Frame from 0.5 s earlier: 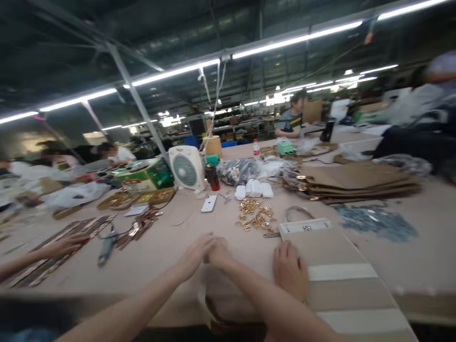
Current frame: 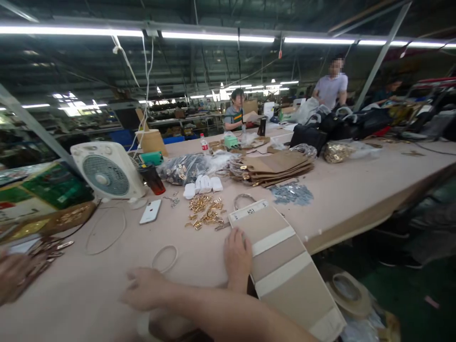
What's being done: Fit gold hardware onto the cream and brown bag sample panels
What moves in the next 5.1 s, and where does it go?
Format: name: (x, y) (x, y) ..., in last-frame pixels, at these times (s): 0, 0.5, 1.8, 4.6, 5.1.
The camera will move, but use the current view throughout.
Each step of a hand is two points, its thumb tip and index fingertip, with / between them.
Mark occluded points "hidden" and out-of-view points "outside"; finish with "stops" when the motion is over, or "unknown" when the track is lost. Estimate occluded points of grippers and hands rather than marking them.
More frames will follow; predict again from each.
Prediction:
cream and tan bag panel with handle: (284, 269) (282, 264) (280, 260) (283, 268) (283, 268)
long cream tape strip: (145, 328) (145, 328) (150, 334) hidden (248, 304)
small off-white roll: hidden hidden hidden (228, 205) (327, 202)
small dark thread snips: hidden (195, 267) (261, 243) hidden (335, 207)
left hand: (244, 239)/(245, 234) (226, 261)/(221, 251) (138, 325)/(138, 326) (252, 244)/(250, 240) (247, 242)/(243, 234)
right hand: (117, 307)/(124, 279) (195, 272)/(187, 270) (255, 246)/(252, 244) (233, 215)/(232, 213) (329, 208)/(329, 201)

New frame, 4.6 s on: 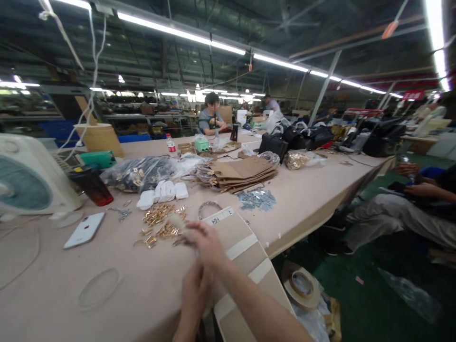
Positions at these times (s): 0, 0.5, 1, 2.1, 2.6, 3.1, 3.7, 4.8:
long cream tape strip: hidden (200, 339) (199, 332) outside outside outside (237, 289) (239, 277)
small off-white roll: (177, 222) (288, 205) stops
small dark thread snips: hidden (293, 211) hidden (211, 306) outside (249, 275) (251, 278) (249, 270)
left hand: (211, 261)/(211, 254) (203, 260)/(202, 250) (186, 272)/(188, 258) (173, 290)/(178, 268) (155, 288)/(160, 261) (225, 287)/(220, 245) (237, 285)/(243, 272) (239, 276)/(244, 280)
right hand: (187, 231)/(188, 228) (288, 212)/(288, 205) unknown

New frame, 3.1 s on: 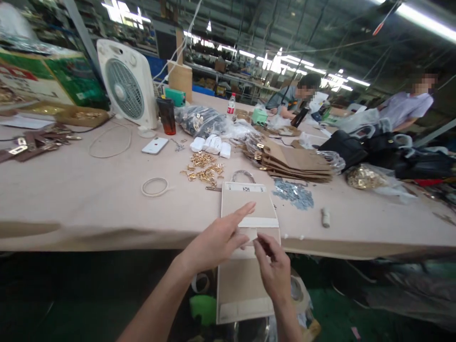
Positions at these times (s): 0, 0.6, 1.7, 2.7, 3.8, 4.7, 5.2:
cream and tan bag panel with handle: (248, 247) (248, 247) (248, 247) (248, 247) (249, 235) stops
long cream tape strip: (202, 280) (252, 247) (256, 241) (257, 238) hidden hidden hidden
small dark thread snips: (264, 246) (269, 248) (268, 242) (271, 240) (266, 185) (262, 185) (261, 202)
left hand: (245, 239)/(254, 205) (254, 244)/(263, 239) (257, 240)/(258, 246) (256, 232)/(253, 242) (248, 219)/(249, 225) (247, 222)/(249, 227) (240, 213)/(243, 211)
right hand: (256, 247)/(255, 238) (261, 247)/(259, 247) (261, 243)/(255, 239) (264, 241)/(263, 246) (262, 186)/(262, 190) (258, 184)/(258, 185) (258, 201)/(257, 194)

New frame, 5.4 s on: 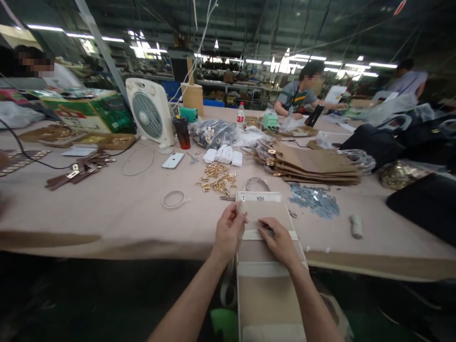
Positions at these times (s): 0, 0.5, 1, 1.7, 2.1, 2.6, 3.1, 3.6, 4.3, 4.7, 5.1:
long cream tape strip: (228, 280) (224, 277) (222, 288) (224, 285) (232, 277) (232, 276) (232, 276) (233, 270) (232, 257) (232, 260) (232, 263)
left hand: (243, 215)/(241, 205) (248, 221)/(247, 207) (254, 228)/(259, 213) (255, 228)/(257, 233) (253, 229)/(254, 236) (255, 232)/(254, 238) (255, 231)/(254, 238) (256, 230)/(255, 238) (256, 223)/(250, 231) (263, 225)/(254, 234) unknown

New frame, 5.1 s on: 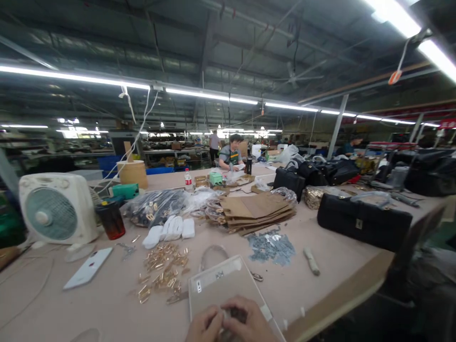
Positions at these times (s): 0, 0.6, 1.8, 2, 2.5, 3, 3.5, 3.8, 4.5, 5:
small dark thread snips: (236, 314) (240, 302) (239, 313) (239, 312) (240, 314) (242, 304) (232, 316) (237, 320) (234, 321) (231, 269)
right hand: (224, 323)/(221, 310) (238, 296)/(232, 288) (231, 325)/(226, 308) (232, 322)/(227, 312) (233, 315)/(229, 318) (236, 315)/(230, 294) (226, 325)/(221, 324) (228, 328)/(226, 328) (227, 325)/(227, 331) (227, 272)/(228, 270)

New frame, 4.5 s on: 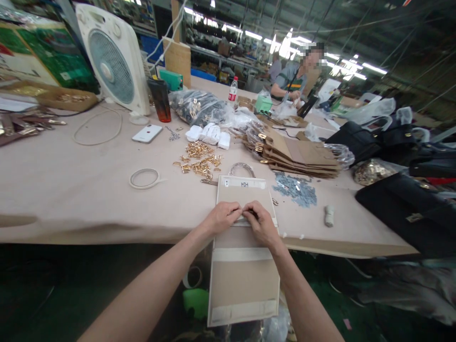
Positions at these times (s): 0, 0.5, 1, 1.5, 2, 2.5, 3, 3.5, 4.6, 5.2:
long cream tape strip: (190, 276) (197, 265) (190, 270) (191, 267) (194, 263) (203, 256) (192, 275) (194, 272) (200, 261) (187, 275)
small dark thread snips: (252, 213) (261, 183) (250, 178) (249, 180) (247, 177) (248, 180) (264, 183) (252, 204) (248, 211) (236, 174)
left hand: (242, 211)/(238, 220) (239, 209)/(243, 216) (238, 209)/(243, 216) (239, 208)/(242, 215) (240, 208)/(242, 216) (233, 196)/(238, 196) (240, 202)/(237, 184) (240, 208)/(241, 188) (238, 203)/(236, 209) (242, 211)/(243, 216)
right hand: (245, 212)/(244, 215) (257, 182)/(256, 182) (244, 181)/(243, 183) (241, 182)/(241, 180) (243, 176)/(240, 176) (243, 183)/(242, 176) (262, 180)/(261, 175) (243, 207)/(241, 204) (242, 209)/(239, 211) (228, 176)/(229, 179)

